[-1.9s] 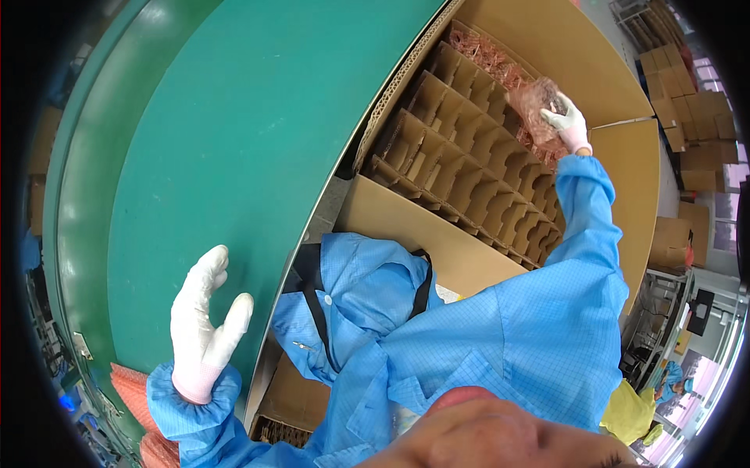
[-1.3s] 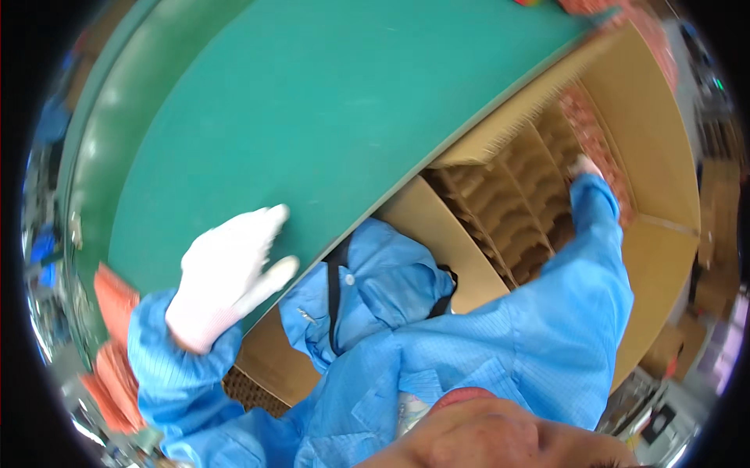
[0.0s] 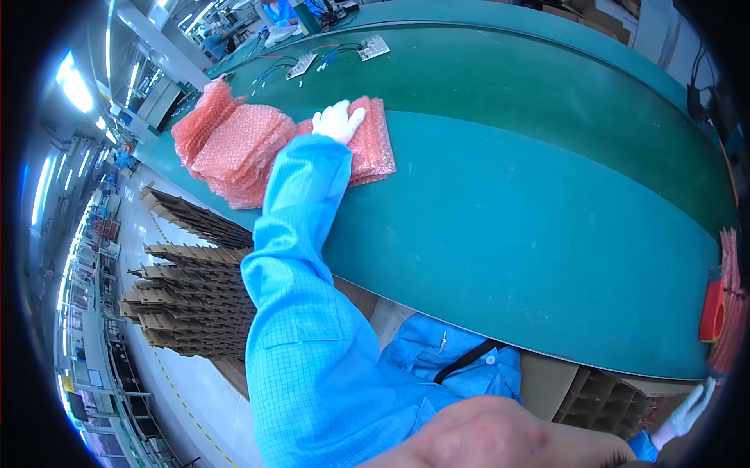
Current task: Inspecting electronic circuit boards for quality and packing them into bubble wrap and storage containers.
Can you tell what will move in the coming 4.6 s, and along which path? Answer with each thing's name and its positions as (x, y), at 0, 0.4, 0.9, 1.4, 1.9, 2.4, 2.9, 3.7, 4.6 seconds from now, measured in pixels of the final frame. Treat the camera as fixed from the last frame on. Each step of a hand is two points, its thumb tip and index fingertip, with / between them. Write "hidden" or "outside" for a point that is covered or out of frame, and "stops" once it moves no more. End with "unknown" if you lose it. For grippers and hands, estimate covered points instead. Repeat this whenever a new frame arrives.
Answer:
stack of pink bubble wrap bags: (357, 143) (361, 144) (354, 167) stops
circuit board with wires: (301, 66) (301, 66) (301, 66) (308, 63) (342, 49) (544, 73) (606, 286) (534, 269) (534, 234)
left hand: (368, 110)/(350, 96) (370, 111)/(352, 102) (336, 82)/(322, 73) (309, 72)/(298, 74) (339, 46)/(343, 49) outside (697, 131)/(688, 146) (464, 283)/(514, 192) (471, 278)/(498, 183)
right hand: (696, 384)/(707, 370) (691, 373)/(688, 361) (689, 379)/(685, 368) (693, 401)/(687, 393) (694, 410)/(688, 404) (686, 351)/(692, 342) (592, 203)/(600, 187) (549, 221)/(536, 226) (581, 206)/(551, 208)

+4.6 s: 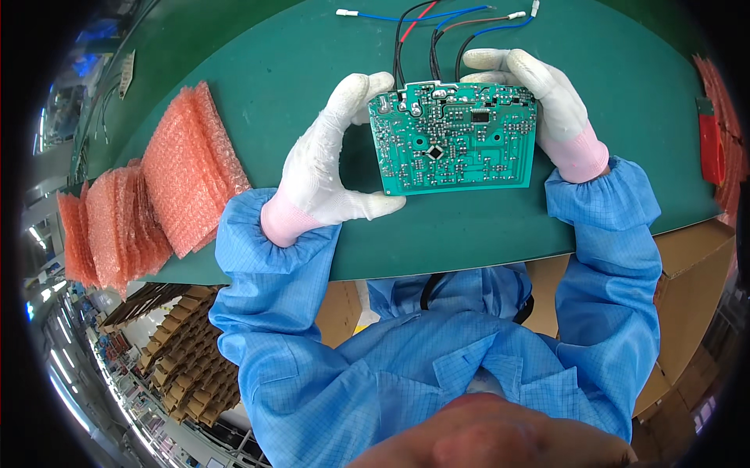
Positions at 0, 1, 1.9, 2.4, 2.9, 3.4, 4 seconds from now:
circuit board with wires: (454, 137) (447, 140) (461, 142) (466, 140) (465, 138) (464, 141) (412, 242)
left hand: (397, 208)/(356, 75) (398, 214)/(361, 73) (398, 212)/(350, 76) (398, 210)/(352, 76) (398, 202)/(362, 75) (418, 180)/(394, 79) (421, 264)/(374, 99)
right hand: (517, 50)/(466, 62) (523, 39)/(466, 61) (520, 46)/(464, 63) (524, 46)/(464, 66) (532, 42)/(464, 64) (522, 38)/(457, 60) (509, 116)/(494, 55)

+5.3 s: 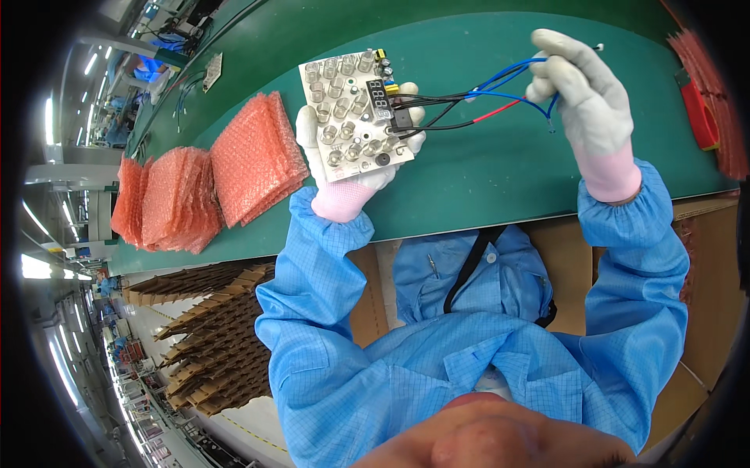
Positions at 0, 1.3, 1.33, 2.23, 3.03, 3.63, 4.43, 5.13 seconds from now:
circuit board with wires: (355, 113) (378, 120) (379, 120) (383, 132) (476, 173) (462, 193) (457, 194) (464, 187)
left hand: (289, 114)/(380, 67) (316, 101)/(404, 79) (315, 102)/(405, 78) (296, 146)/(417, 79) (458, 216)/(473, 120) (404, 144)/(432, 96) (393, 125)/(481, 146) (388, 133)/(499, 139)
right hand: (557, 65)/(531, 34) (508, 152)/(474, 131) (508, 147)/(474, 127) (573, 252)/(552, 115) (518, 199)/(517, 168) (522, 181)/(537, 174) (519, 159)/(563, 186) (516, 162)/(533, 161)

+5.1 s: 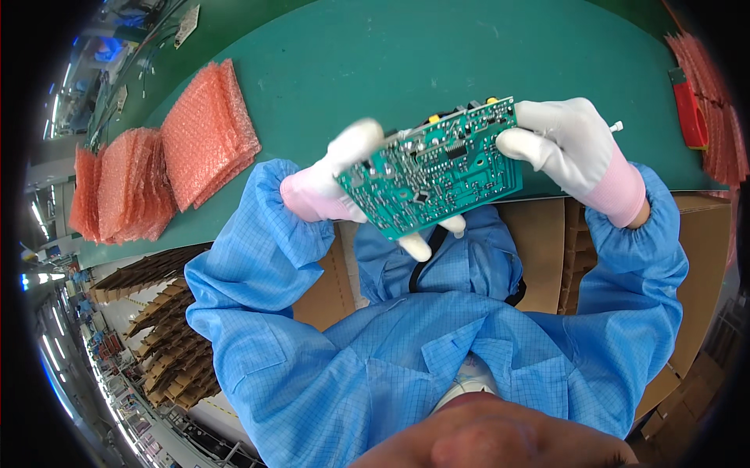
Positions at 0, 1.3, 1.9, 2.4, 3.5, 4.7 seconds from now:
circuit board with wires: (434, 167) (492, 69) (428, 102) (449, 102) (492, 142) (491, 132)
pink bubble wrap bag: hidden hidden hidden hidden (393, 5) (463, 78)
left hand: (343, 104)/(477, 114) (226, 110)/(207, 76) (416, 136)/(444, 110) (290, 153)/(285, 117) (428, 87)/(442, 71) (446, 118)/(442, 60)
right hand: (496, 141)/(513, 140) (514, 73)/(488, 58) (454, 97)/(408, 85) (466, 94)/(431, 82) (487, 145)/(493, 124) (545, 128)/(539, 79)

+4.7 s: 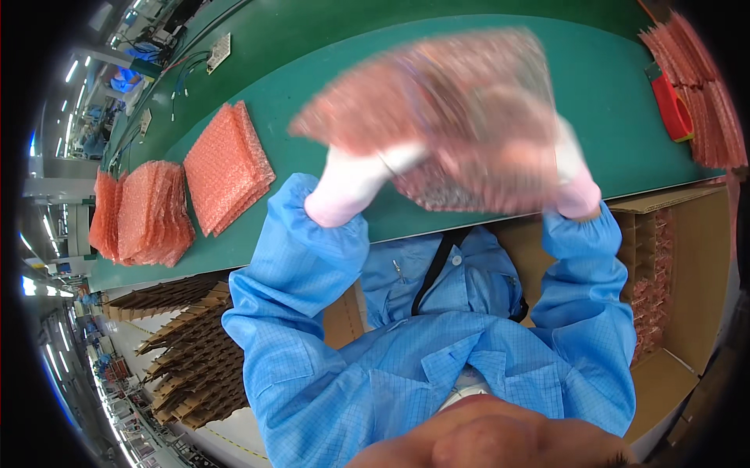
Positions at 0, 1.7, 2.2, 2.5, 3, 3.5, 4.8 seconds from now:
circuit board with wires: (219, 53) (219, 53) (219, 53) (219, 53) (233, 8) outside (361, 141)
left hand: (422, 150)/(417, 101) (410, 145)/(417, 113) (349, 84)/(340, 53) (268, 60)/(241, 47) (253, 46)/(218, 62) (299, 29)/outside (383, 190)/(382, 104)
right hand: (509, 147)/(501, 104) (632, 266)/(634, 262) (638, 265)/(641, 265) (642, 271)/(649, 270) (643, 279)/(649, 281) (698, 245)/(703, 232) (448, 147)/(457, 125)

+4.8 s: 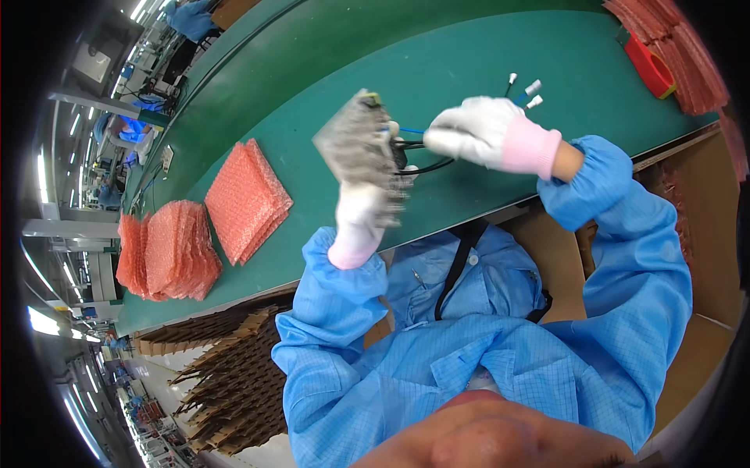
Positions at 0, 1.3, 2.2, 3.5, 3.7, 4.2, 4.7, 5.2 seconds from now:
circuit board with wires: (361, 154) (338, 167) (358, 178) (454, 258) (435, 261) (356, 180) (365, 177) (386, 180)
left hand: (385, 193)/(375, 122) (314, 183)/(361, 124) (330, 203)/(394, 145) (414, 313)/(475, 248) (397, 303)/(473, 252) (330, 202)/(387, 152) (334, 203)/(397, 146) (377, 202)/(399, 166)
right hand: (441, 150)/(448, 130) (447, 193)/(437, 171) (458, 170)/(459, 155) (438, 209)/(452, 198) (440, 198)/(459, 186) (482, 124)/(500, 110) (470, 181)/(460, 164) (476, 180)/(475, 165)

